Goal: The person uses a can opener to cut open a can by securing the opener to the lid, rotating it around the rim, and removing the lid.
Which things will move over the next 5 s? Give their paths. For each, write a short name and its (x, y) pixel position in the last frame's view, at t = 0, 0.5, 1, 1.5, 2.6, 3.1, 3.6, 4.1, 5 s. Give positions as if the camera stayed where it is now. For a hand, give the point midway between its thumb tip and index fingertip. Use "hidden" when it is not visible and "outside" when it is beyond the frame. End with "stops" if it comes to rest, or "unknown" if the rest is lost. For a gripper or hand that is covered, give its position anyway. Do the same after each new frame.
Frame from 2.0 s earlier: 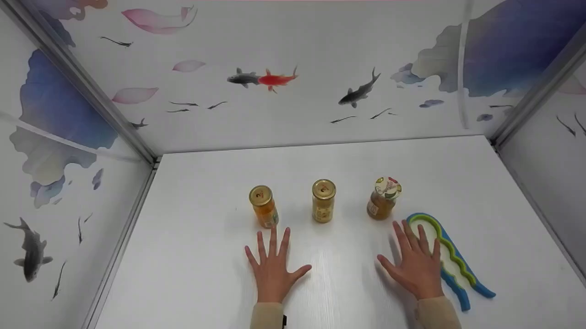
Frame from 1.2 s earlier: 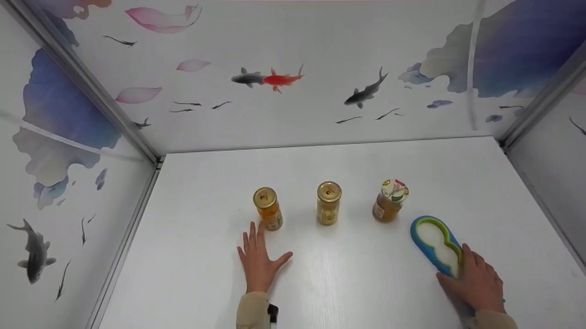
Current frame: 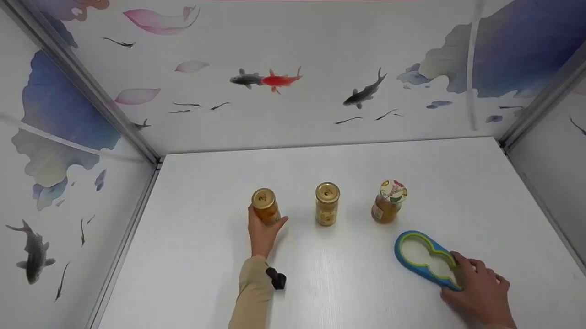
blue and green jar opener: (438, 265) (435, 265) (433, 259) (413, 254) (374, 235) (351, 238) (342, 242) (334, 246) (340, 245)
glass jar of orange fruit: (266, 211) (271, 215) (276, 221) (282, 231) (304, 247) (314, 250) (320, 252) hidden hidden
gold metal lid: (263, 198) (269, 204) (273, 211) (280, 220) (304, 237) (316, 240) (321, 242) (331, 245) (335, 244)
left hand: (278, 208) (283, 211) (288, 216) (294, 225) (317, 242) (327, 244) (334, 244) (342, 248) (344, 249)
right hand: (451, 272) (443, 272) (438, 263) (423, 260) (383, 237) (362, 239) (353, 242) (347, 246) (355, 244)

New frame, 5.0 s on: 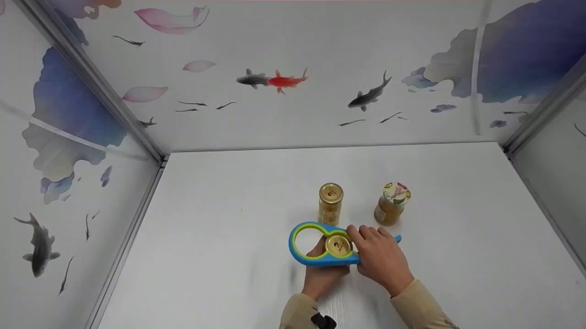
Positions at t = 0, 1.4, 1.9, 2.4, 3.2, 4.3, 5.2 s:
blue and green jar opener: (342, 245) (344, 260) (346, 267) (353, 262) (391, 256) (398, 277) (395, 283)
glass jar of orange fruit: hidden hidden hidden (346, 282) (321, 264) (288, 230) (276, 214)
gold metal lid: (338, 245) (342, 259) (344, 266) (351, 261) (390, 255) (397, 275) (394, 282)
right hand: (357, 245) (361, 256) (361, 263) (366, 256) (403, 256) (409, 283) (408, 290)

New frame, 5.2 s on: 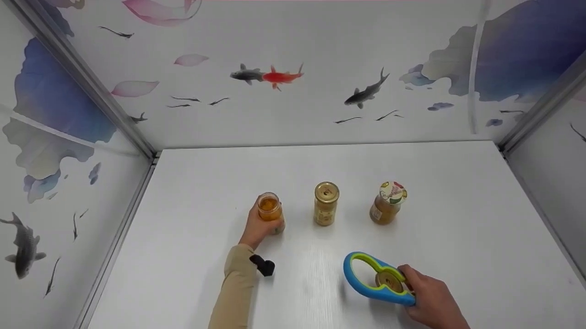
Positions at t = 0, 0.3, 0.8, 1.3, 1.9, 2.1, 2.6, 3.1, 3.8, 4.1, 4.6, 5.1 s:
blue and green jar opener: (390, 282) (389, 285) (388, 288) (387, 288) (383, 286) (380, 284) (372, 276) (362, 274) (351, 272) stops
gold metal lid: (389, 281) (387, 284) (386, 286) (385, 287) (381, 284) (379, 282) (370, 275) (360, 274) (350, 271) (345, 272) stops
left hand: (284, 210) (282, 206) (281, 204) (274, 203) (264, 225) (268, 232) (290, 245) (323, 257) (343, 257) stops
right hand: (403, 290) (401, 293) (401, 296) (399, 297) (395, 292) (392, 289) (385, 281) (375, 280) (366, 275) (361, 273) stops

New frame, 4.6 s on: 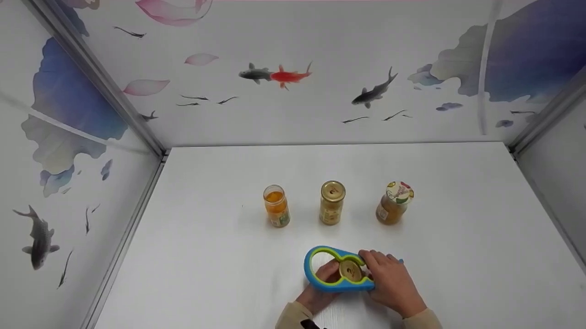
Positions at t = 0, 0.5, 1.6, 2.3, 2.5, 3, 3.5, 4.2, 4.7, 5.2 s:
blue and green jar opener: (353, 271) (356, 271) (377, 262) (377, 265) (377, 266) (378, 267) (379, 268) (379, 269) (385, 265) (394, 265)
gold metal lid: (351, 271) (349, 269) (322, 258) (287, 245) (282, 243) (281, 245) (282, 246) (279, 244) stops
left hand: (349, 256) (349, 258) (329, 256) (299, 245) (294, 244) (289, 246) (289, 246) (306, 232) (322, 217) (332, 207)
right hand: (366, 272) (368, 271) (390, 265) (390, 269) (390, 270) (391, 271) (393, 273) (393, 273) (398, 271) (406, 271)

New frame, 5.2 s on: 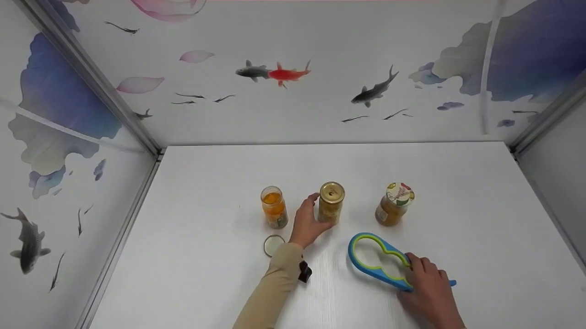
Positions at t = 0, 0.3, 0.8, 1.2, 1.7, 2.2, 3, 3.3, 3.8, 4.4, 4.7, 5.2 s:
blue and green jar opener: (394, 267) (398, 269) (397, 271) (398, 271) (403, 266) (410, 247) (377, 232) (367, 235) (363, 239) (357, 242) (356, 243) (357, 255)
glass jar of pale yellow fruit: (330, 208) (330, 208) (330, 206) (328, 212) (331, 223) (337, 236) (350, 246) (352, 249) hidden hidden hidden hidden
gold metal lid: (331, 192) (332, 192) (331, 192) (329, 200) (334, 211) (342, 226) (354, 234) (357, 235) (359, 238) (354, 242) (353, 243) (355, 255)
left hand: (331, 208) (336, 205) (340, 205) (339, 210) (343, 220) (352, 233) (363, 244) (365, 243) (367, 244) (362, 245) (362, 248) (363, 263)
right hand: (405, 274) (408, 277) (408, 278) (409, 278) (416, 274) (423, 255) (391, 236) (380, 237) (376, 243) (372, 248) (371, 249) (372, 257)

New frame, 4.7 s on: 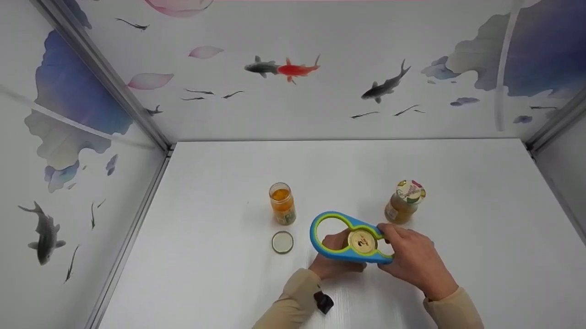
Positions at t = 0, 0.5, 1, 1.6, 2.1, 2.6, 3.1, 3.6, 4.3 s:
blue and green jar opener: (364, 241) (366, 253) (371, 252) (374, 249) (374, 248) (376, 247) (378, 247) stops
glass jar of pale yellow fruit: hidden hidden (351, 256) (350, 253) (344, 242) (338, 232) (338, 215) (338, 205) (334, 196)
gold metal lid: (362, 241) (364, 253) (369, 252) (372, 248) (373, 248) (374, 246) (376, 246) stops
left hand: (371, 246) (372, 261) (370, 262) (365, 260) (357, 246) (351, 231) (350, 218) (351, 206) (344, 197)
right hand: (380, 247) (381, 255) (386, 255) (392, 251) (393, 251) stops

